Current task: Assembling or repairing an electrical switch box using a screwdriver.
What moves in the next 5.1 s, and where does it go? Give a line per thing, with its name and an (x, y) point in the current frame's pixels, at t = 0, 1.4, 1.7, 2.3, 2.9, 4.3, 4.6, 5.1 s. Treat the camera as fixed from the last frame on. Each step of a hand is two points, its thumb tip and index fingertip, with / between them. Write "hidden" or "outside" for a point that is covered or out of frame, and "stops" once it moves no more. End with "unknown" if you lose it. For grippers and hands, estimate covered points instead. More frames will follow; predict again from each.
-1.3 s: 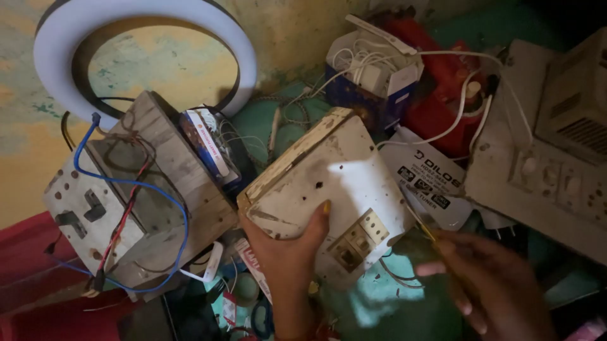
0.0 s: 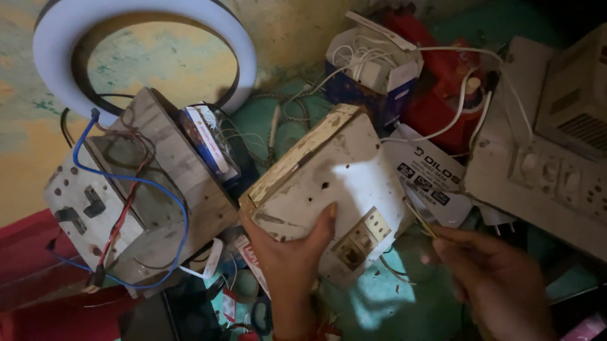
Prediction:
yellow-handled screwdriver: (434, 237) (438, 239) (440, 237) (445, 231) (439, 234) (453, 243) (451, 243) (439, 237)
left hand: (332, 210)/(275, 192) (331, 214)/(273, 192) (332, 213)/(273, 192) (350, 222)/(285, 195) (362, 226)/(293, 201) (358, 225)/(288, 196) (359, 227)/(287, 196) (352, 224)/(287, 196)
right hand: (443, 241)/(437, 238) (460, 238)/(444, 247) (460, 238)/(447, 247) (462, 237)/(454, 245) (450, 246)/(454, 244) (459, 232)/(447, 248) (452, 236)/(445, 251) (442, 238)/(439, 239)

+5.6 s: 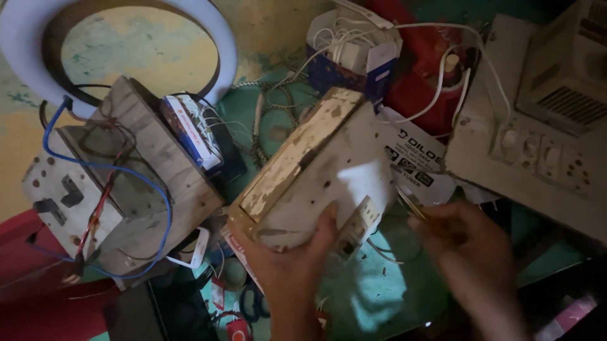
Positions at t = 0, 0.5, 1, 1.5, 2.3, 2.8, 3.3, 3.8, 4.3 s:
right hand: (416, 227)/(425, 220) (451, 227)/(445, 223) (437, 232)/(434, 218) (439, 223)/(431, 217) (441, 227)/(430, 218) (442, 227)/(431, 227) (423, 223)/(426, 214) (425, 227)/(431, 212) (448, 218)/(439, 217)

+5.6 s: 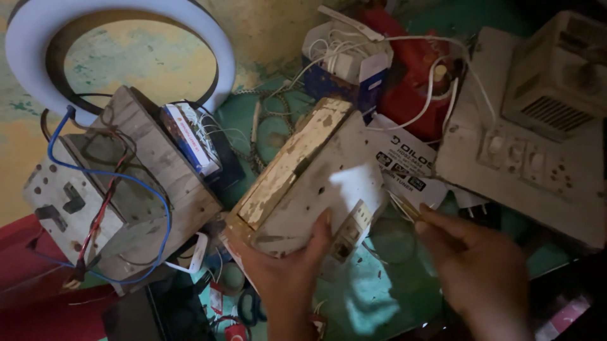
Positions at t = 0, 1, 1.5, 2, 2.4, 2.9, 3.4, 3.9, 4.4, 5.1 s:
white wooden switch box: (311, 187) (312, 184) (311, 185) (311, 187) (312, 186) (312, 185) (315, 185) (314, 184) (308, 187) (319, 201)
yellow-handled screwdriver: (419, 220) (423, 216) (426, 217) (424, 218) (422, 218) (420, 218) (425, 216) (422, 214) (435, 226) (427, 221)
left hand: (324, 216)/(257, 201) (321, 209)/(261, 189) (320, 210)/(263, 193) (318, 211)/(259, 195) (316, 211)/(258, 194) (317, 210)/(256, 193) (319, 209)/(261, 193) (320, 209)/(261, 192) (313, 215)/(255, 193) (333, 222)/(265, 196)
right hand: (417, 224)/(424, 214) (433, 228)/(435, 222) (434, 228)/(440, 222) (432, 231)/(436, 223) (427, 237)/(429, 229) (433, 224)/(428, 221) (434, 228)/(432, 220) (430, 224)/(430, 218) (448, 216)/(431, 221) (440, 211)/(419, 230)

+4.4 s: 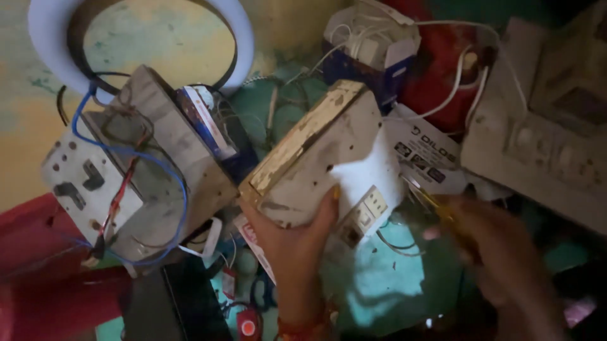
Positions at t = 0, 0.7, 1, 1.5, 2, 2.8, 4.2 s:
white wooden switch box: (325, 168) (338, 184) (341, 182) (340, 181) (338, 180) (339, 181) (360, 157)
yellow-handled screwdriver: (446, 216) (454, 238) (454, 222) (446, 221) (462, 220) (437, 237) (475, 182)
left hand: (331, 195)/(272, 173) (352, 201)/(283, 176) (353, 197)/(287, 176) (355, 195)/(287, 180) (353, 193)/(285, 176) (354, 192)/(286, 175) (375, 195)/(305, 174)
right hand: (460, 206)/(441, 211) (454, 199)/(431, 218) (448, 196)/(453, 212) (437, 197)/(442, 187) (455, 177)/(448, 201) (442, 203)/(440, 186) (426, 169)/(421, 168)

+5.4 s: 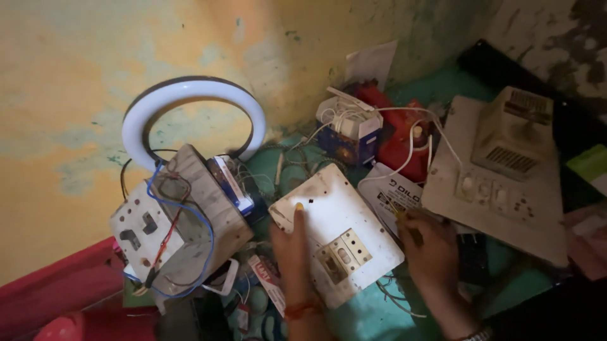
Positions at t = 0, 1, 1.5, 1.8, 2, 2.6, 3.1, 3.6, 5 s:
white wooden switch box: (336, 233) (317, 288) (317, 288) (317, 288) (317, 288) (317, 288) (317, 288) (317, 288) (311, 274)
yellow-handled screwdriver: (403, 220) (395, 324) (395, 324) (395, 324) (395, 324) (395, 324) (395, 324) (377, 286) hidden

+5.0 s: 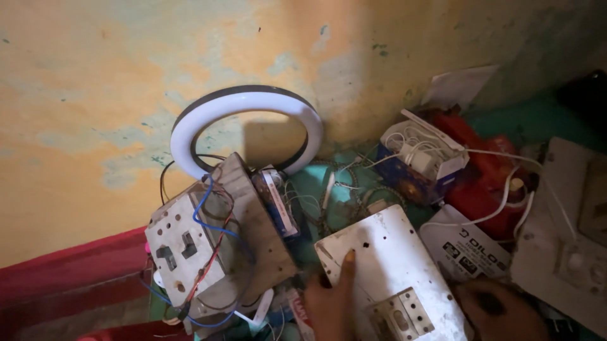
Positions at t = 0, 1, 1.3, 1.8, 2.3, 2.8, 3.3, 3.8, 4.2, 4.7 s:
white wooden switch box: (391, 279) (372, 264) (378, 262) stops
yellow-handled screwdriver: hidden (486, 310) (476, 310) (477, 306) (478, 307) (470, 310) (474, 306) (473, 307) (471, 310) (476, 314)
left hand: (349, 255)/(330, 263) (351, 253)/(323, 245) (357, 253)/(329, 243) (363, 254)/(336, 245) (361, 253)/(336, 248) (377, 271)/(336, 252) (378, 266)/(336, 247) (378, 267)/(335, 247) (377, 270)/(334, 248) (378, 270)/(335, 252)
right hand: (464, 295)/(464, 294) (482, 318)/(486, 313) (480, 319)/(478, 319) (479, 313)/(476, 314) (479, 310)/(475, 315) (489, 333)/(477, 316) (483, 317)/(482, 326) (481, 315)/(482, 325) (482, 326)/(482, 338) (499, 317)/(482, 313)

